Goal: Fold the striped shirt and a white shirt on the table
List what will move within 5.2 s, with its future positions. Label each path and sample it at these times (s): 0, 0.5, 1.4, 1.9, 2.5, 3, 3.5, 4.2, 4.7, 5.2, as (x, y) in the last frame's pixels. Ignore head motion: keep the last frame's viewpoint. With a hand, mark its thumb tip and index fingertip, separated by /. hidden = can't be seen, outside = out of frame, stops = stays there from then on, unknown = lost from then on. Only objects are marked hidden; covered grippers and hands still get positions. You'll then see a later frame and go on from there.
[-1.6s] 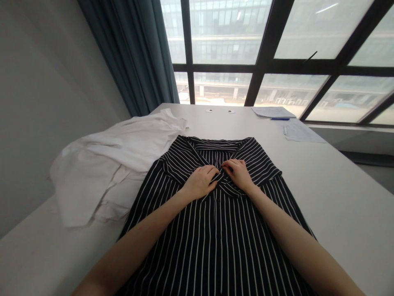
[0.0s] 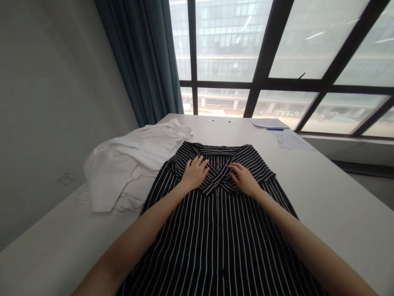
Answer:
black shirt with white stripes: (219, 225) (216, 225) (218, 215) (219, 203) (220, 237) (220, 236) (220, 218) (222, 202) stops
left hand: (207, 168)/(207, 160) (179, 173)/(181, 166) (189, 151)/(186, 149) (187, 138)/(181, 134) (142, 186)/(149, 182) (166, 172)/(162, 173) (165, 150)/(162, 151) (171, 192)/(169, 178) (152, 197)/(148, 190) (162, 220)/(165, 216)
right hand: (230, 174)/(225, 168) (224, 200)/(218, 189) (252, 149)/(254, 150) (263, 140)/(266, 140) (299, 202)/(294, 199) (276, 192)/(279, 194) (276, 171)/(278, 173) (271, 199)/(270, 188) (281, 205)/(281, 198) (264, 237)/(263, 245)

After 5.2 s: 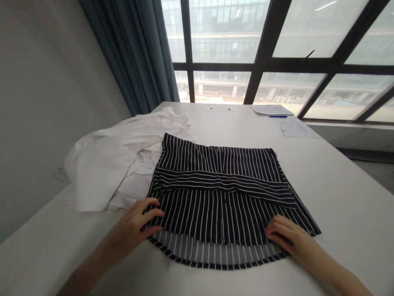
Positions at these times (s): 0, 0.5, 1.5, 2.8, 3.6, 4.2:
black shirt with white stripes: (224, 199) (224, 199) (224, 199) (224, 206) (224, 208) (228, 208)
left hand: (158, 219)/(161, 214) (160, 224)/(157, 232) (167, 184)/(163, 168) (181, 237)/(182, 239) (169, 149)/(173, 151) (166, 149)/(171, 147)
right hand: (268, 234)/(267, 241) (279, 216)/(277, 218) (283, 185)/(285, 175) (279, 242)/(273, 242) (267, 161)/(265, 157) (279, 163)/(279, 163)

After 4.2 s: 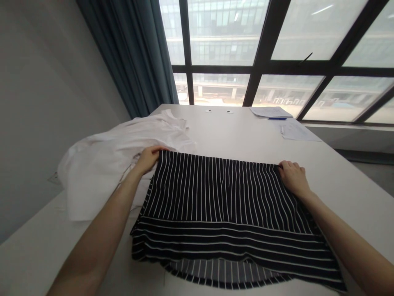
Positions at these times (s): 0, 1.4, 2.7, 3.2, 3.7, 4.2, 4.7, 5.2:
left hand: (163, 154)/(169, 151) (194, 169)/(196, 160) (211, 225)/(220, 205) (212, 230)/(221, 212) (220, 238)/(230, 225) (221, 241)/(230, 226) stops
right hand: (279, 167)/(279, 167) (268, 174)/(267, 165) (232, 224)/(223, 204) (232, 224)/(223, 203) (234, 194)/(220, 191) (218, 186)/(219, 185) (220, 180)/(221, 182) (224, 171)/(221, 172)

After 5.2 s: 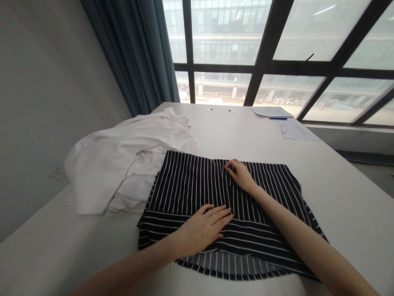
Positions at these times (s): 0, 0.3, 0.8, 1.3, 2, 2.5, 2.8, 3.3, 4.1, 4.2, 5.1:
black shirt with white stripes: (229, 211) (229, 211) (229, 211) (229, 211) (229, 211) (229, 211) (229, 211) (231, 211) (244, 214) (244, 214) (253, 222)
left hand: (225, 235)/(234, 219) (224, 235)/(234, 219) (226, 241)/(237, 224) (225, 246)/(240, 230) (226, 247)/(239, 232) (203, 198)/(209, 182) (183, 175)/(186, 164) (172, 160)/(169, 158) (190, 207)/(201, 197) (193, 220)/(205, 205) (178, 174)/(173, 166)
right hand: (227, 168)/(224, 169) (223, 173)/(218, 166) (225, 165)/(222, 158) (241, 178)/(238, 168) (267, 179)/(268, 170) (273, 191)/(270, 178) (273, 200)/(268, 187) (290, 188)/(296, 182) (312, 194)/(321, 184) unknown

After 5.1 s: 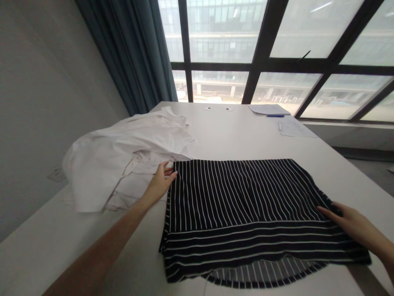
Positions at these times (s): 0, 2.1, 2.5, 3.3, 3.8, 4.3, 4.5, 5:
black shirt with white stripes: (249, 217) (237, 218) (212, 219) (210, 216) (209, 219) (209, 220) (214, 219) (248, 204)
left hand: (176, 172)/(171, 164) (204, 173)/(212, 172) (195, 171)/(199, 162) (181, 171)/(185, 167) (177, 180)/(172, 162) (185, 166)/(180, 160) (187, 165)/(186, 160) (209, 153)/(211, 147)

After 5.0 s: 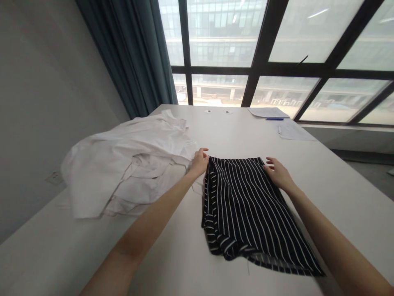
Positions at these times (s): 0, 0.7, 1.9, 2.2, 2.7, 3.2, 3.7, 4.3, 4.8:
black shirt with white stripes: (248, 209) (253, 219) (254, 227) (255, 225) (254, 226) (255, 227) (249, 227) (244, 227) (242, 220)
left hand: (209, 156)/(211, 150) (185, 180)/(197, 175) (205, 175)/(210, 173) (211, 189)/(216, 190) (204, 180)/(205, 183) (213, 189)/(216, 190) (199, 187)/(205, 191) (226, 229)/(233, 204) (215, 207)/(220, 183)
right hand: (264, 164)/(264, 159) (252, 190)/(246, 177) (246, 170)/(241, 168) (233, 234)/(236, 231) (237, 233)/(241, 245) (233, 250)/(232, 253) (226, 256)/(225, 263) (259, 203)/(247, 202) (250, 201)/(248, 189)

